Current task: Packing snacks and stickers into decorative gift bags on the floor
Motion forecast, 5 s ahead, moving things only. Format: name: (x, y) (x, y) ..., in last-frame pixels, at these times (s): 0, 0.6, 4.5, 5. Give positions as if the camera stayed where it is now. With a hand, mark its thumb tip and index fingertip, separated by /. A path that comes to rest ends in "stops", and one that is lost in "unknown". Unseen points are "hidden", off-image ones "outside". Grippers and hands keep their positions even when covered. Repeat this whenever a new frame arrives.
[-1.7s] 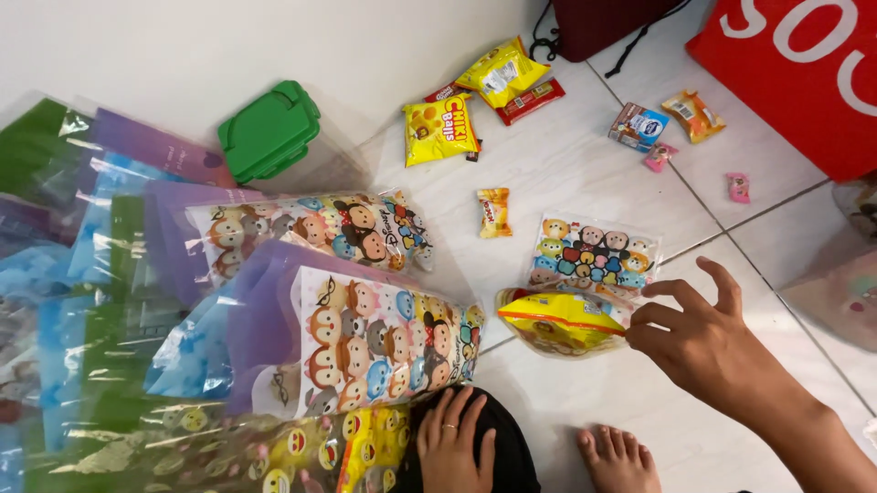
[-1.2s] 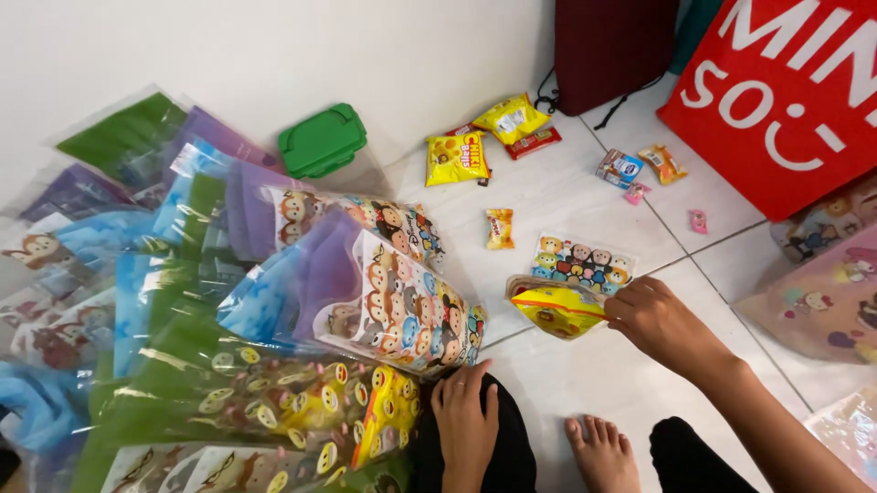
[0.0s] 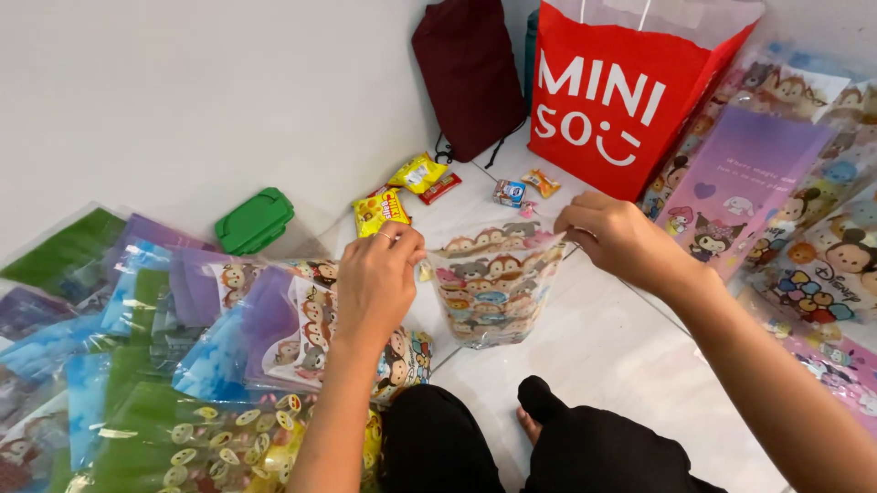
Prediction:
clear Tsum Tsum gift bag: (493, 285) (496, 313) (670, 206) (670, 206)
pink and purple Sanrio gift bag: (829, 370) (829, 370) (772, 395) (778, 396)
left hand: (422, 251)/(418, 253) (456, 287)/(453, 263) unknown
right hand: (560, 235)/(563, 235) (539, 306)/(535, 294) outside outside

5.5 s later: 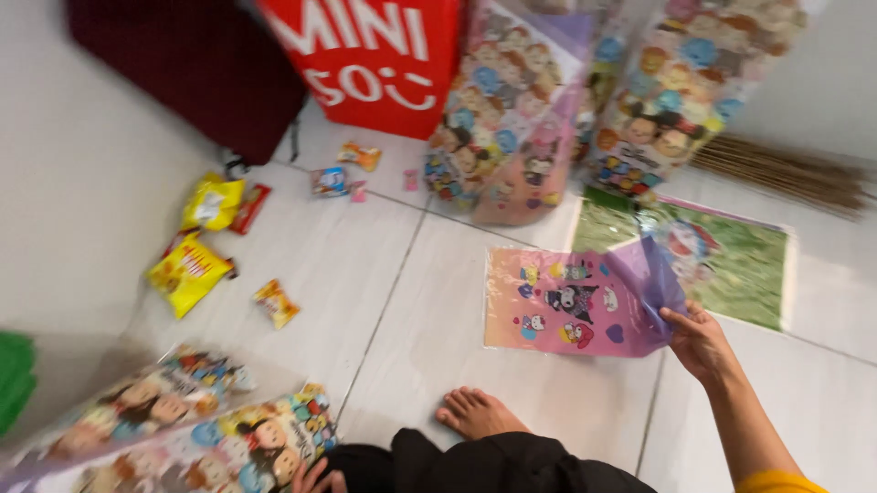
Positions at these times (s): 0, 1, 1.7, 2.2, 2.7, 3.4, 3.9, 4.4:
pink and purple Sanrio gift bag: (582, 300) (363, 320) (337, 324) (327, 324) (339, 322) (317, 320) (324, 332) (321, 325)
small blue milk carton: (329, 181) (329, 181) (329, 181) (329, 181) (322, 183) (251, 297) (328, 372) (285, 373)
left hand: (339, 471)/(303, 464) (360, 425)/(314, 392) (316, 405)/(311, 387) (340, 399)/(341, 379) (346, 381)/(342, 364) (340, 394)/(315, 351) (353, 400)/(326, 360) (346, 390)/(320, 353)
right hand: (664, 313)/(671, 304) (424, 360)/(430, 364) (410, 335)/(405, 320) (401, 339)/(361, 318) (331, 198)/(313, 171) (290, 280)/(286, 304) (372, 373)/(347, 363) (308, 286)/(304, 296)

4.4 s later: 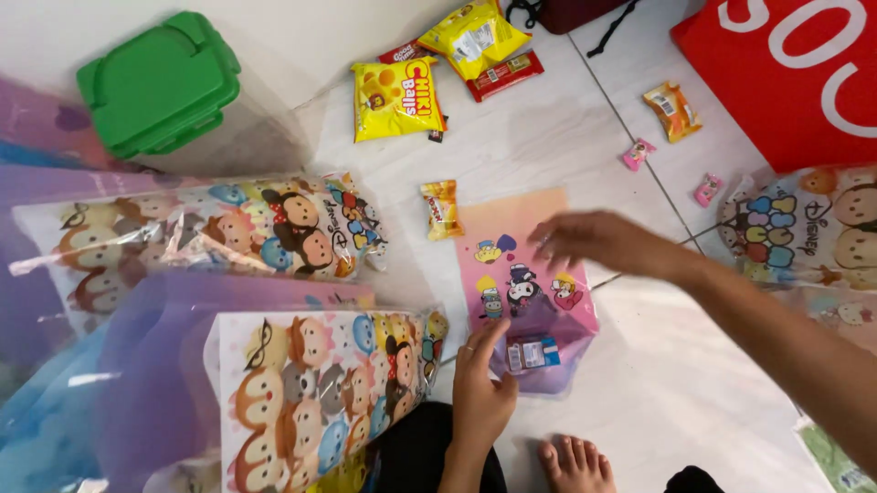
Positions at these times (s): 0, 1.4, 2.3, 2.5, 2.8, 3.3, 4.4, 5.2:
small orange snack packet: (671, 111) (548, 368) (541, 355) (531, 363) (539, 339) (539, 339) (539, 339) hidden
small pink candy: (637, 153) (582, 367) (573, 298) (531, 374) hidden hidden hidden hidden
red Good Time cookie packet: (504, 75) (504, 75) (504, 75) (504, 75) (504, 75) (504, 75) (539, 341) (548, 321)
left hand: (502, 377)/(506, 321) (506, 378)/(503, 329) (511, 378)/(509, 328) (511, 377)/(508, 329) (508, 376)/(506, 325) (501, 340)/(511, 304) (503, 381)/(500, 324) unknown
right hand: (552, 244)/(531, 245) (591, 387)/(599, 376) (584, 306)/(582, 289) (558, 377)/(552, 364) (561, 288)/(553, 285) (506, 123)/(501, 78) (595, 339)/(571, 331) (508, 145)/(499, 100)

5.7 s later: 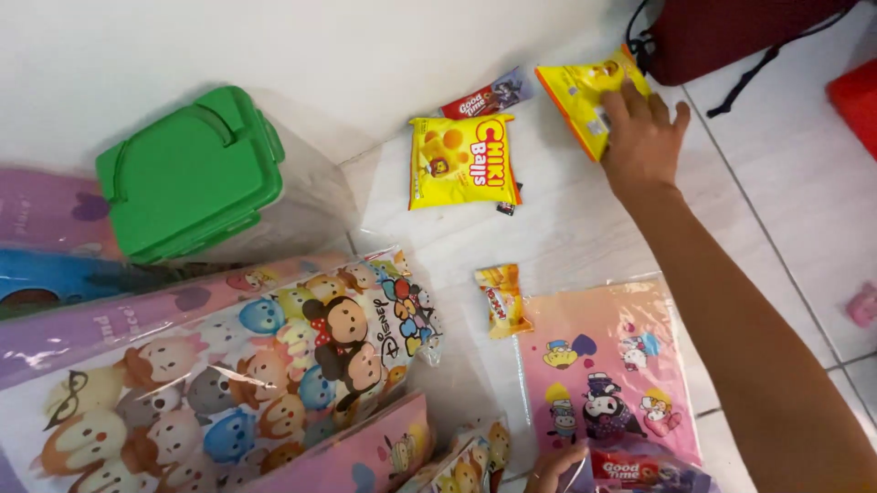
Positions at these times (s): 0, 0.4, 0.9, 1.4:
pink and purple Sanrio gift bag: (607, 397) (610, 443) (615, 448) (621, 452)
yellow Chiki Balls snack bag: (592, 99) (708, 356) outside (652, 488)
left hand: (576, 462)/(584, 447) outside/(580, 478) outside/(594, 489) outside/(599, 492)
right hand: (621, 152)/(612, 102) (755, 392)/(757, 366) outside/(718, 482) outside/(693, 483)

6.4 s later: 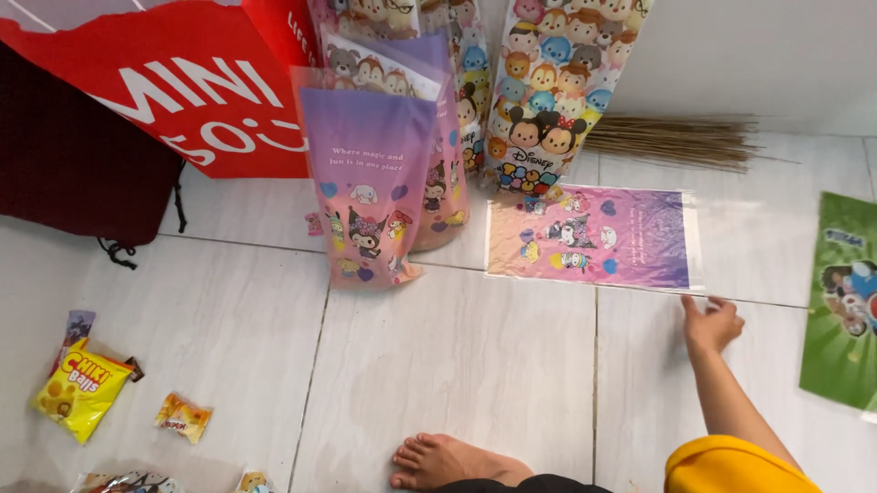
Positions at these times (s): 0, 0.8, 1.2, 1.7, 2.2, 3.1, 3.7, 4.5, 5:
pink and purple Sanrio gift bag: (589, 236) (392, 299) (278, 473) outside (265, 460) (281, 359) (251, 343) (234, 370) (237, 371)
small yellow-orange snack packet: (182, 418) (182, 418) (182, 418) (182, 418) (182, 418) (182, 418) (167, 399) hidden hidden
small pink candy: (314, 223) (314, 223) (314, 223) (314, 223) (314, 223) (314, 223) (314, 223) (314, 223) (285, 236)
right hand: (686, 294)/(713, 297) (358, 392)/(352, 384) outside outside (268, 477)/outside (212, 300)/(202, 307) (176, 399)/(158, 394) (257, 410)/(250, 419) (327, 225)/(303, 205)

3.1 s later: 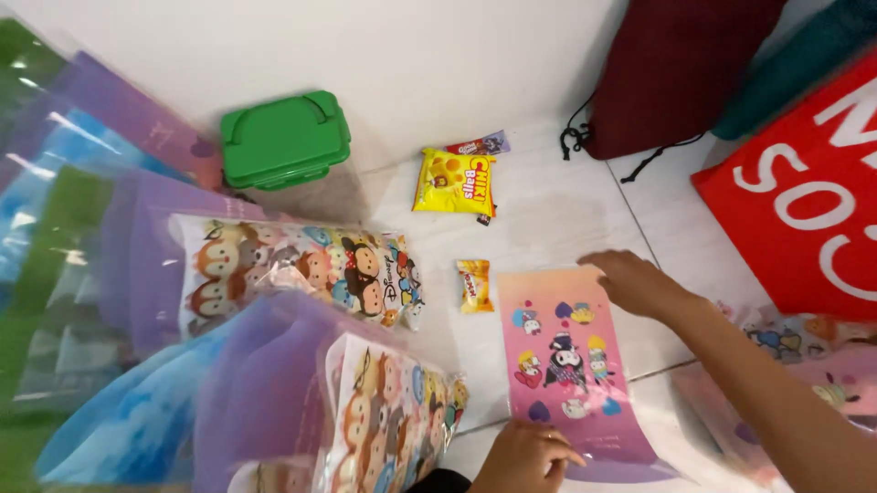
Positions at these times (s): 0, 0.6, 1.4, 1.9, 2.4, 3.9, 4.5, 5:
pink and purple Sanrio gift bag: (569, 370) (580, 337) (551, 338) (545, 337) (546, 327) (537, 321) (511, 319) (523, 321)
small yellow-orange snack packet: (474, 285) (508, 297) hidden hidden hidden (544, 344) hidden hidden
small pink candy: (719, 322) (719, 322) (719, 322) (700, 310) (680, 296) hidden hidden hidden
small dark wrapped candy: (485, 218) (485, 218) (485, 218) (485, 218) (485, 218) (501, 244) hidden hidden
left hand: (557, 462)/(585, 465) (538, 423)/(569, 401) (534, 433)/(556, 403) (522, 430)/(547, 390) (523, 423)/(543, 381) (502, 409)/(515, 352) (500, 422)/(515, 369) unknown
right hand: (605, 278)/(581, 264) (513, 306)/(503, 282) (588, 433)/(572, 427) (701, 328)/(705, 291) (681, 298)/(680, 289) (508, 249)/(507, 244) (519, 324)/(509, 321) (498, 185)/(489, 143)

